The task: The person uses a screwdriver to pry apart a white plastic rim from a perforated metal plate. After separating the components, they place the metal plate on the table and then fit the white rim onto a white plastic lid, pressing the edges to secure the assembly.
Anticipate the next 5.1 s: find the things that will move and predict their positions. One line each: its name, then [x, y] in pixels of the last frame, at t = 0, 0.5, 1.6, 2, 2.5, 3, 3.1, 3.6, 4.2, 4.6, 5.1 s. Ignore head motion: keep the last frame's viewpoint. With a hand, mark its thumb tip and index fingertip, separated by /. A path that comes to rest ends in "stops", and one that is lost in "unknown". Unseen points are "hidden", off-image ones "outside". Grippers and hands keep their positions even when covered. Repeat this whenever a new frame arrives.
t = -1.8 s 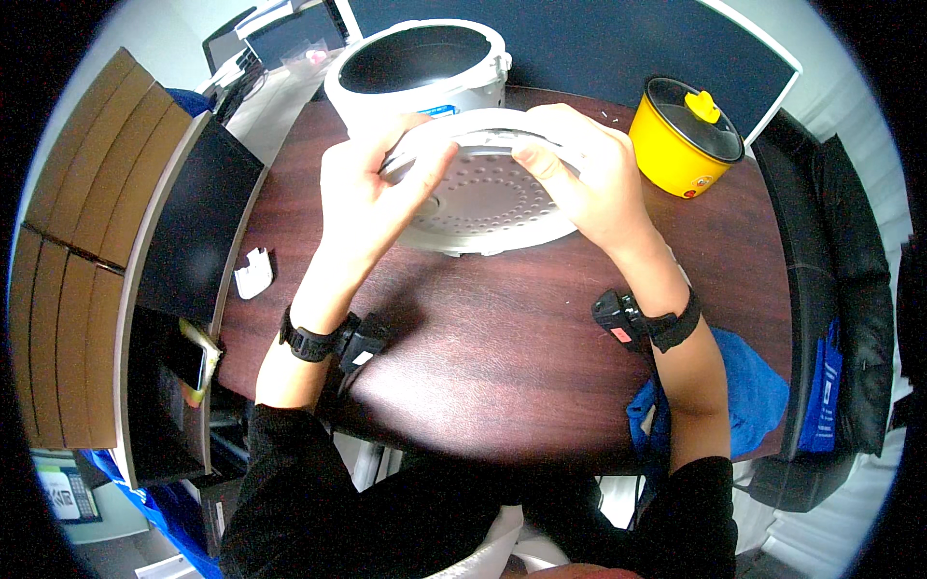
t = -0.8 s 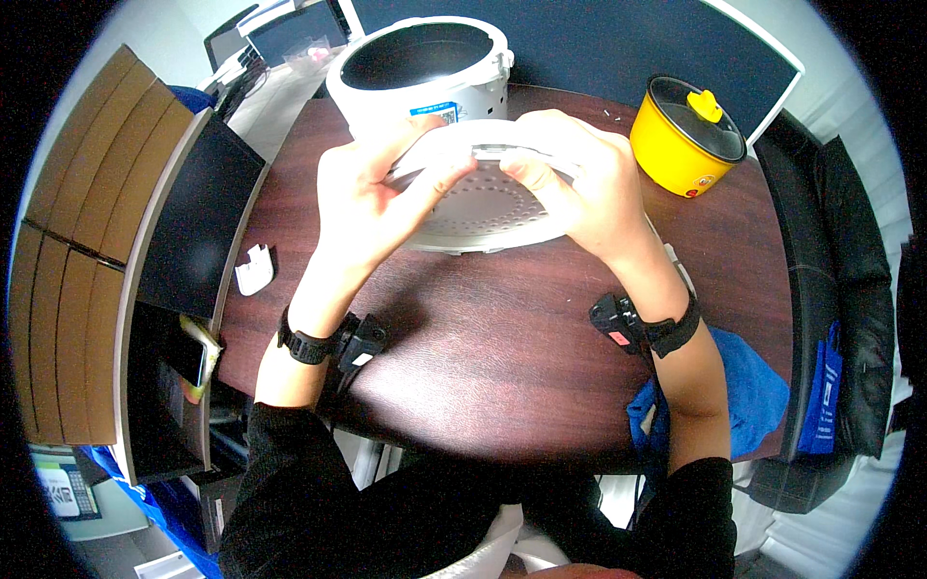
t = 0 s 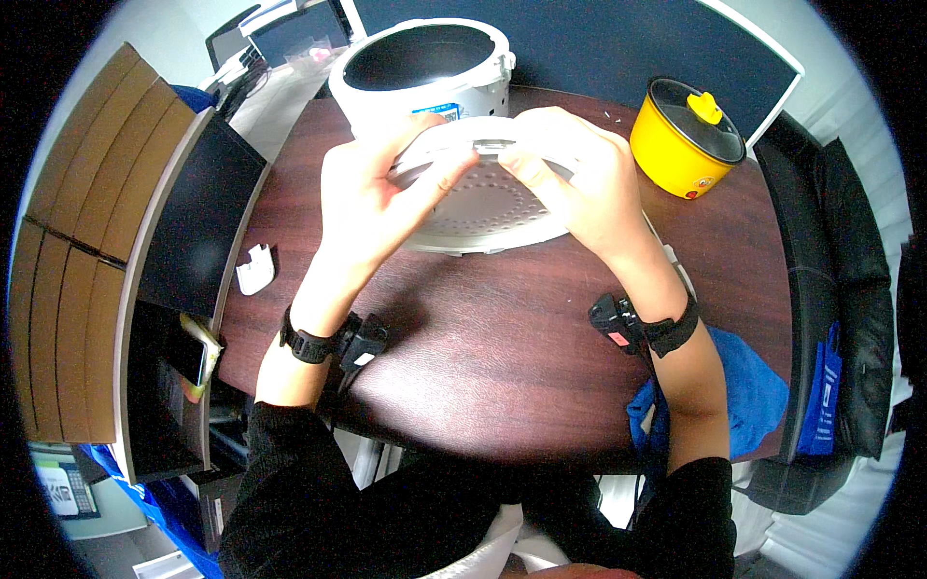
white cooker lid with rim and perforated metal plate: [481, 188] [486, 185] [513, 196] [493, 199] [492, 199] [491, 199] [491, 199] [493, 192] [501, 197] [503, 197] [492, 205]
left hand: [473, 159]/[449, 125] [467, 163]/[451, 129] [475, 163]/[468, 137] [494, 206]/[465, 157] [500, 205]/[463, 162] [500, 201]/[462, 163] [500, 200]/[462, 162] [495, 191]/[473, 149] [501, 204]/[484, 160] [497, 202]/[483, 158] [479, 153]/[460, 174]
right hand: [498, 160]/[517, 142] [515, 159]/[532, 135] [540, 155]/[540, 126] [496, 208]/[506, 154] [503, 204]/[508, 154] [500, 193]/[502, 161] [501, 192]/[503, 162] [514, 179]/[518, 146] [504, 198]/[513, 157] [505, 191]/[515, 155] [478, 197]/[526, 166]

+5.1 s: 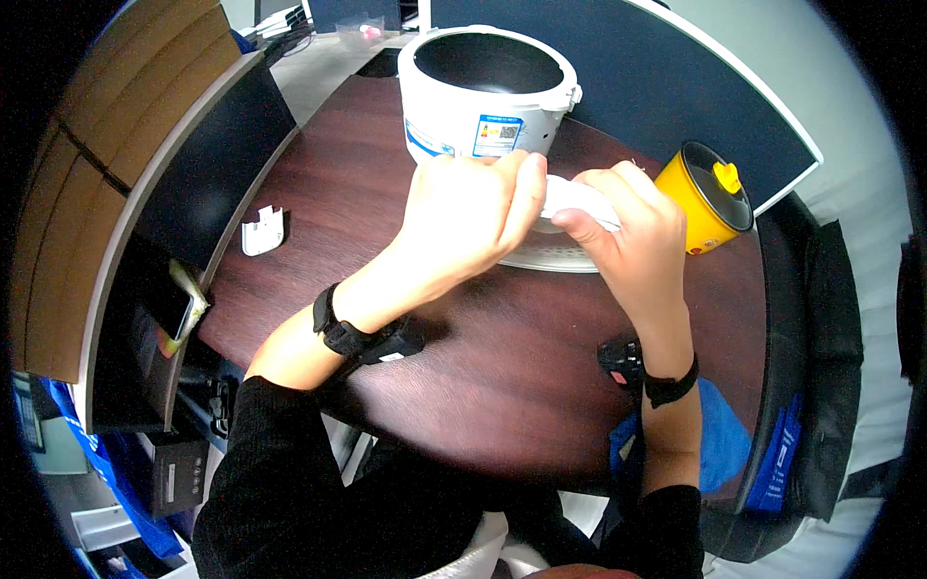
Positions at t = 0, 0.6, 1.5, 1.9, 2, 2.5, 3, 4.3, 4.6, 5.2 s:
white cooker lid with rim and perforated metal plate: [550, 224] [558, 227] [555, 235] [563, 226] [569, 228] [577, 235] [578, 238] [568, 240] [566, 227] [559, 267]
left hand: [553, 174]/[523, 187] [552, 162]/[531, 182] [579, 178]/[526, 190] [557, 195]/[530, 179] [558, 209]/[541, 180] [581, 221]/[568, 194] [581, 218]/[564, 190] [546, 173]/[524, 190] [544, 159]/[524, 169] [541, 185]/[534, 178]
right hand: [544, 215]/[587, 197] [550, 226]/[603, 203] [557, 220]/[601, 198] [597, 202]/[617, 187] [608, 206]/[622, 190] [594, 220]/[609, 185] [594, 213]/[608, 193] [612, 176]/[607, 174] [616, 171]/[611, 161] [621, 179]/[596, 195]

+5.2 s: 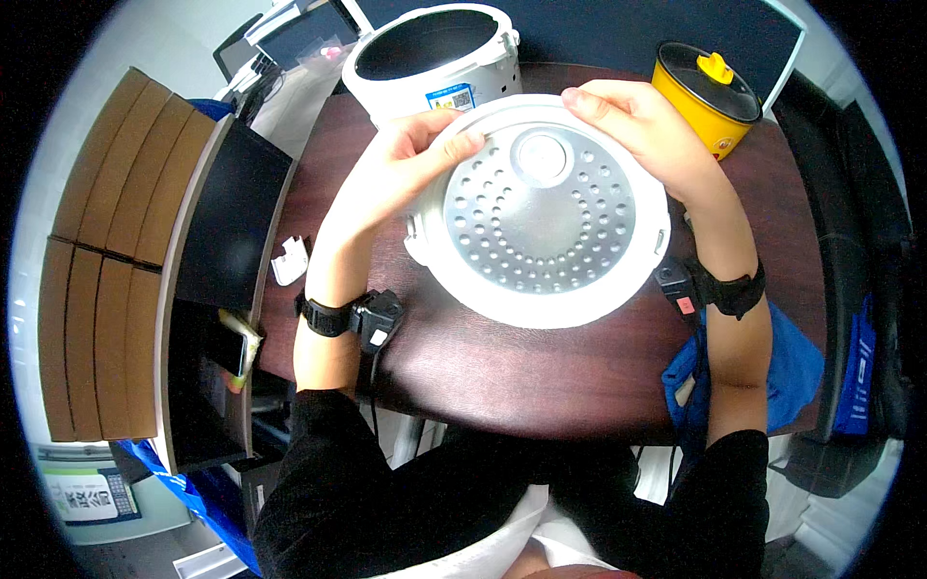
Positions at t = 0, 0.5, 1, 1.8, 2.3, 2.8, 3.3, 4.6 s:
white cooker lid with rim and perforated metal plate: [539, 211] [541, 213] [553, 196] [551, 213] [551, 183] stops
left hand: [484, 140]/[490, 135] [489, 139]/[489, 134] [501, 156]/[474, 130] [532, 213]/[519, 160] [510, 86]/[499, 113] [515, 79]/[505, 108] [524, 81]/[507, 110] [536, 79]/[512, 102]
right hand: [563, 103]/[556, 129] [570, 97]/[556, 126] [561, 109]/[575, 114] [562, 102]/[581, 108] [571, 87]/[596, 107] [588, 90]/[601, 101] [585, 90]/[599, 102] [568, 93]/[588, 103]

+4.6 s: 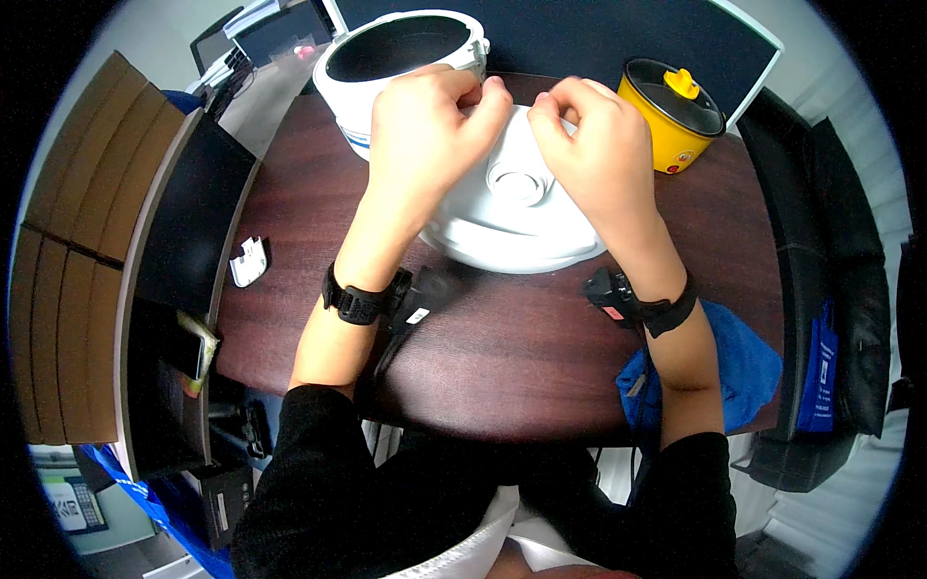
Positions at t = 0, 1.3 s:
left hand: [502, 86]/[476, 108] [462, 84]/[452, 113]
right hand: [533, 101]/[551, 112] [553, 94]/[565, 112]

